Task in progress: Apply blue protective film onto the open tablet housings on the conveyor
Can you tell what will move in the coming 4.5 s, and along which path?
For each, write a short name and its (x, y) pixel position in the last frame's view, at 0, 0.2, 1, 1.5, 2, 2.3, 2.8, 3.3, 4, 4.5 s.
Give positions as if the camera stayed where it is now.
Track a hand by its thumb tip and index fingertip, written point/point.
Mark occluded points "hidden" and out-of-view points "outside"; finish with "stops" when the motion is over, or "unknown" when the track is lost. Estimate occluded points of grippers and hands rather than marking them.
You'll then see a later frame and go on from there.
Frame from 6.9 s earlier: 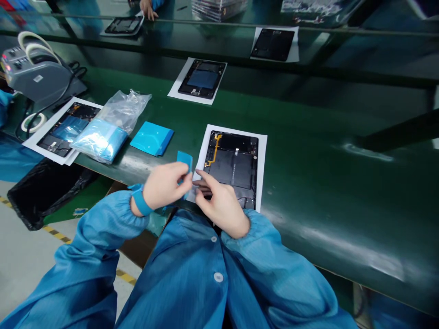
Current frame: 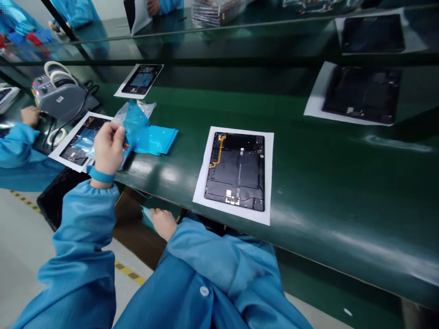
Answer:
open black tablet housing on white paper: (237, 170) (237, 170) (238, 170) (250, 173) stops
blue protective film sheet: (136, 125) (160, 134) (269, 153) (256, 174) (257, 180) (257, 181) (256, 180) (255, 180) stops
left hand: (126, 124)/(122, 134) (150, 145)/(148, 149) (206, 181)/(201, 183) (215, 184)/(212, 182) (222, 184)/(226, 181) (222, 184)/(226, 181) (222, 184)/(226, 181) (222, 185)/(226, 180) (222, 184)/(225, 179) (222, 178)/(227, 173)

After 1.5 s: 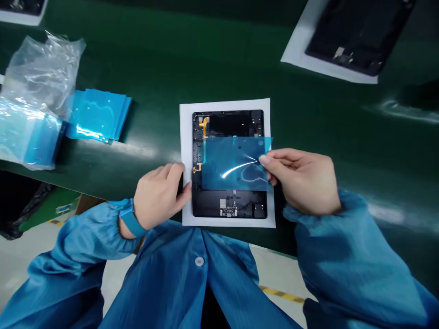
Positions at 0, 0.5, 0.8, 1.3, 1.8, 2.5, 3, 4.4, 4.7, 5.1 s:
left hand: (187, 181)/(183, 178) (195, 181)/(199, 176) (195, 181)/(200, 176) (195, 181)/(200, 175) (194, 182)/(200, 174) (194, 181)/(199, 173) (194, 175)/(201, 165) (201, 184)/(205, 126) stops
right hand: (255, 158)/(259, 159) (259, 165)/(261, 163) (260, 166)/(261, 163) (258, 166)/(260, 164) (256, 164)/(258, 164) (255, 165)/(257, 164) (254, 163)/(256, 160) (208, 193)/(204, 170) (211, 194)/(213, 169) (234, 176)/(233, 160)

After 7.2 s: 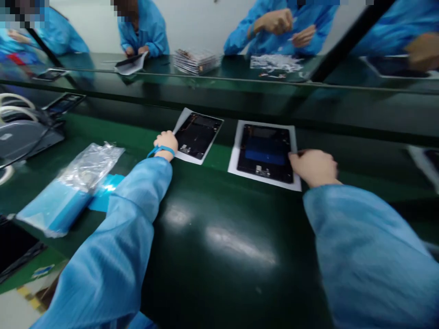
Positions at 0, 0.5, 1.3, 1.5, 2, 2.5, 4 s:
open black tablet housing on white paper: (265, 154) (236, 173) stops
open black tablet housing on white paper: (198, 135) (191, 153) (210, 235) (223, 240) (227, 234) (226, 231) (225, 235)
blue protective film sheet: (265, 151) (237, 170) stops
blue protective film sheet: hidden hidden hidden hidden (122, 195) (122, 191) (104, 201)
left hand: (171, 139)/(171, 137) (163, 155)/(161, 158) (114, 210)/(101, 208) (81, 201)/(64, 196) (110, 199)/(99, 196) (137, 201)/(126, 199) (102, 222)/(86, 218)
right hand: (287, 152)/(290, 156) (220, 166)/(203, 176) (230, 251)/(234, 249) (244, 259)/(251, 256) (251, 260)/(259, 253) (252, 260)/(258, 251) unknown

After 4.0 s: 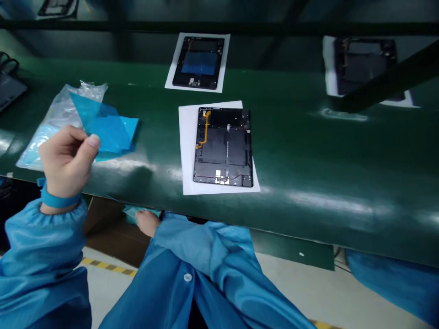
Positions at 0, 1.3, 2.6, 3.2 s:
blue protective film sheet: (99, 123) (231, 144) (235, 156) (235, 156)
left hand: (105, 139)/(87, 145) (197, 147)/(183, 145) (199, 168)/(202, 166) (200, 168)/(202, 166)

